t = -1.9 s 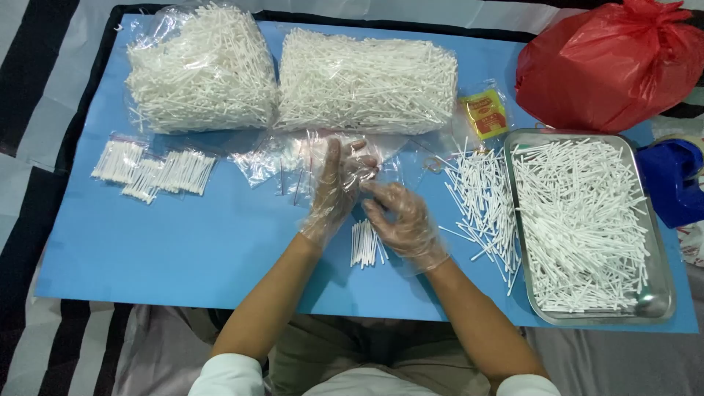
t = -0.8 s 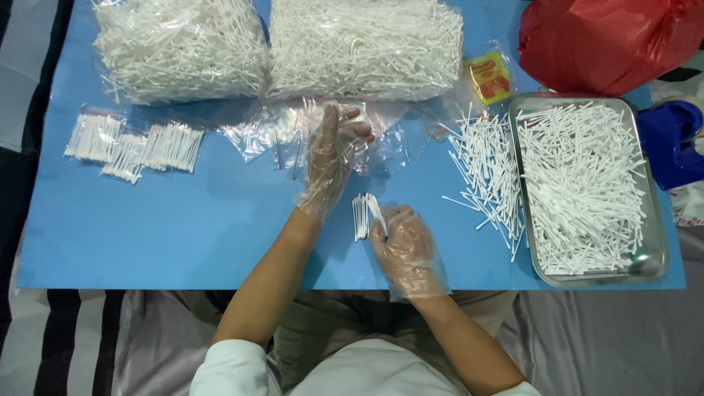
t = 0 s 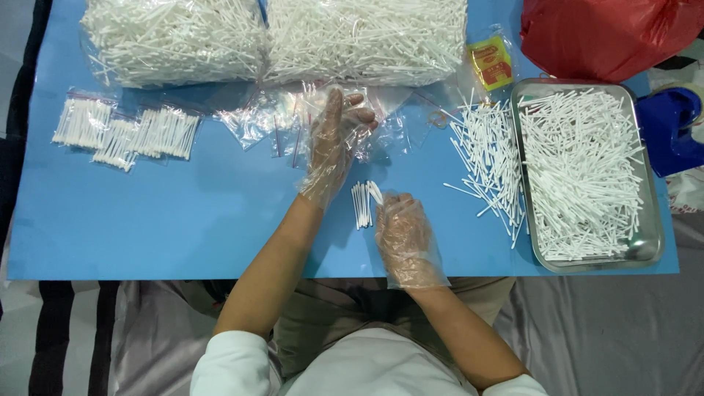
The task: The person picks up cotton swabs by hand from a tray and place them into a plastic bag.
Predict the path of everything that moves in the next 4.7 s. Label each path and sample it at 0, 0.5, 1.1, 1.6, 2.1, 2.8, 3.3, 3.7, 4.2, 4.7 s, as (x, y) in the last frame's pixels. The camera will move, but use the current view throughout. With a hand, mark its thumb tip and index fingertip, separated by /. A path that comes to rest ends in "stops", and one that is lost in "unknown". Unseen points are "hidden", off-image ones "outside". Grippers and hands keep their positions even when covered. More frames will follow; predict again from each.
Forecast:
small clear zip bag: (356, 123) (358, 125) (358, 125) (366, 127) (371, 133) (372, 135) (356, 126) (356, 124) stops
bunch of white cotton swabs: (376, 195) (380, 192) (393, 182) (387, 161) (381, 158) (380, 139) (368, 134) (363, 131) stops
left hand: (332, 93)/(360, 97) (334, 94)/(360, 98) (336, 94)/(362, 99) (345, 96)/(371, 103) (356, 108)/(378, 107) (358, 110)/(388, 106) (328, 105)/(364, 101) (330, 106)/(369, 103) (334, 102)/(374, 104) (337, 104)/(379, 106)
right hand: (378, 206)/(388, 211) (384, 207)/(392, 209) (397, 193)/(398, 189) (387, 166)/(379, 172) (382, 160)/(376, 174) (400, 107)/(408, 111) (402, 129)/(397, 121) (379, 143)/(384, 137) (370, 153)/(374, 147) (374, 161)/(363, 146)

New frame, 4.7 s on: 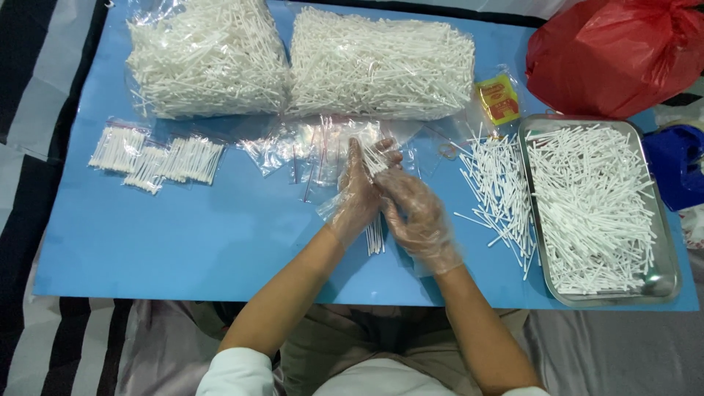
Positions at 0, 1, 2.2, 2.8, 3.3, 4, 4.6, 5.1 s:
small clear zip bag: (370, 155) (360, 145) (366, 150) (380, 160) (377, 164) (402, 166) (401, 166) (386, 158)
bunch of white cotton swabs: (374, 161) (362, 149) (367, 156) (383, 164) (377, 163) hidden hidden (385, 160)
small bunch of white cotton swabs: (375, 235) (384, 220) (396, 187) (394, 171) (388, 162) hidden hidden hidden
left hand: (351, 140)/(389, 143) (338, 132)/(376, 133) (343, 134)/(382, 135) (359, 144)/(399, 145) (385, 149)/(374, 160) (426, 205)/(414, 139) (426, 192)/(410, 137) (412, 168)/(400, 134)
right hand: (385, 193)/(375, 179) (388, 227)/(398, 232) (403, 200)/(397, 211) (408, 176)/(404, 181) (409, 154)/(414, 144) (410, 163)/(412, 133) (405, 186)/(422, 152) (398, 222)/(416, 207)

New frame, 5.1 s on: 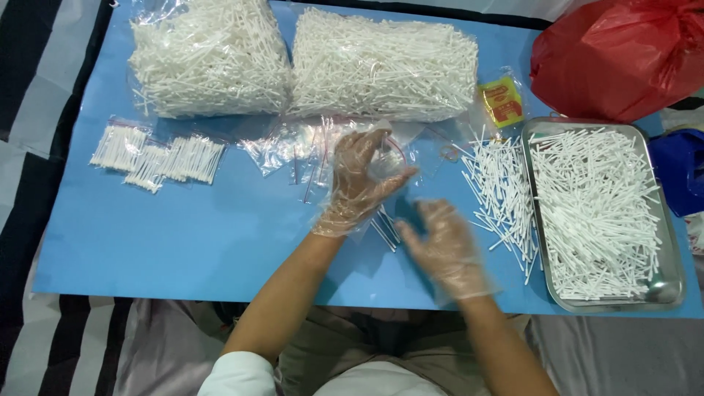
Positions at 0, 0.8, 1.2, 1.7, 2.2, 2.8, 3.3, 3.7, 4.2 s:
few white cotton swabs: (385, 229) (399, 212) (442, 169) (411, 170) (398, 165) hidden hidden hidden hidden
single white cotton swab: hidden (392, 225) (392, 225) (392, 225) (392, 225) (400, 210) (432, 161) (407, 156) (409, 161)
left hand: (412, 169)/(399, 135) (416, 168)/(386, 127) (418, 176)/(396, 134) (418, 183)/(406, 137) (417, 178)/(396, 137) (418, 169)/(390, 130) (418, 177)/(394, 136) (418, 181)/(401, 136) (410, 176)/(391, 135)
right hand: (397, 224)/(416, 209) (407, 221)/(407, 222) (450, 178)/(444, 186) (429, 175)/(442, 195) (426, 157)/(425, 148) (425, 224)/(419, 226) (457, 171)/(457, 169) (414, 152)/(414, 148) (414, 168)/(420, 159)

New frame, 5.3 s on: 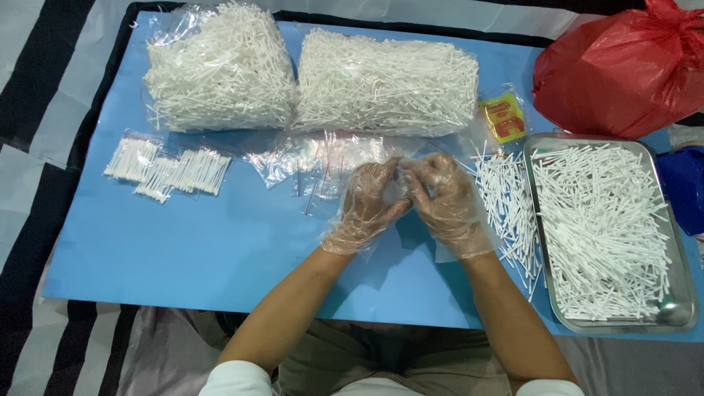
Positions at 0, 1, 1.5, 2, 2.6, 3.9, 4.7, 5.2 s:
small clear zip bag: (399, 181) (409, 178) (406, 176) (411, 186) (414, 189) (411, 182) (417, 170) (407, 168)
left hand: (415, 199)/(401, 158) (407, 184)/(401, 176) (425, 186)/(416, 173) (413, 196)/(410, 191) (415, 201)/(412, 195) (410, 187)/(408, 186) (415, 176)/(413, 164) (406, 180)/(403, 178)
right hand: (404, 168)/(404, 166) (417, 182)/(420, 181) (416, 187)/(417, 182) (418, 181)/(423, 156) (413, 184)/(422, 162) (422, 171)/(429, 169) (423, 174)/(426, 164) (417, 176)/(425, 174)

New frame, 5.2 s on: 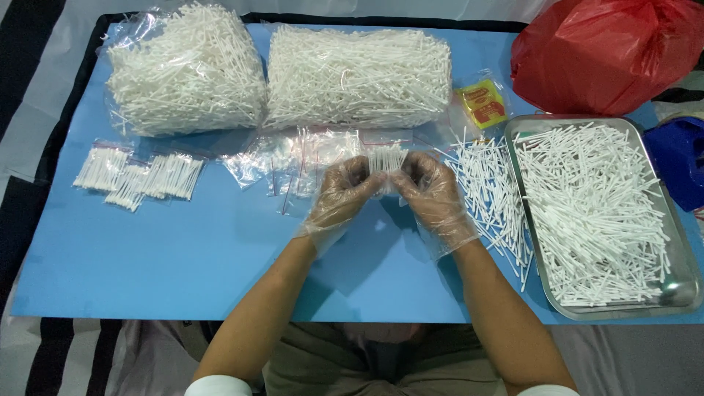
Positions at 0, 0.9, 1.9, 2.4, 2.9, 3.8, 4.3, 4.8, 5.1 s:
small clear zip bag: (385, 166) (384, 185) (386, 193) (385, 197) (386, 201) (373, 177) (377, 176) (387, 171) (386, 173)
bunch of white cotton swabs: (385, 167) (384, 186) (386, 195) (384, 199) (385, 203) (371, 179) (377, 178) (387, 171) (386, 173)
left hand: (383, 177)/(381, 176) (379, 189)/(379, 194) (384, 199)/(383, 204) (388, 197)/(385, 207) (383, 198)/(375, 210) (385, 179)/(382, 168) (384, 174)/(384, 170) (393, 190)/(392, 177) (390, 187)/(390, 176)
right hand: (396, 173)/(404, 171) (386, 185)/(398, 153) (391, 183)/(397, 171) (384, 192)/(388, 173) (380, 203)/(374, 181) (392, 185)/(397, 182) (388, 191)/(392, 194) (393, 181)/(396, 178) (384, 188)/(390, 189)

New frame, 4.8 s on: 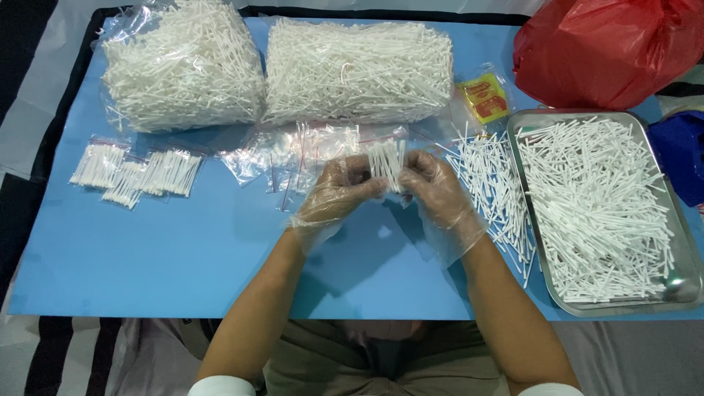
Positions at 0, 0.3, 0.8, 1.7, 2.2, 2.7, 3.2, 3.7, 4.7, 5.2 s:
small clear zip bag: (386, 166) (385, 168) (378, 161) (389, 176) (386, 179) (388, 182) (390, 185) (387, 182) (383, 173) (310, 176)
bunch of white cotton swabs: (386, 166) (385, 168) (378, 162) (388, 177) (386, 181) (387, 183) (390, 186) (387, 184) (383, 176) (310, 180)
left hand: (392, 184)/(392, 172) (390, 182)/(390, 171) (383, 170)/(378, 168) (382, 173)/(384, 179) (380, 174)/(384, 177) (385, 175)/(388, 177) (383, 177)/(387, 179) (382, 174)/(385, 179) (376, 164)/(382, 169) (289, 179)/(287, 162)
right hand: (393, 176)/(396, 173) (384, 183)/(390, 184) (392, 169)/(388, 177) (402, 171)/(412, 141) (395, 172)/(406, 159) (390, 180)/(395, 158) (389, 185)/(388, 159) (398, 175)/(405, 163) (393, 175)/(402, 176) (318, 182)/(328, 179)

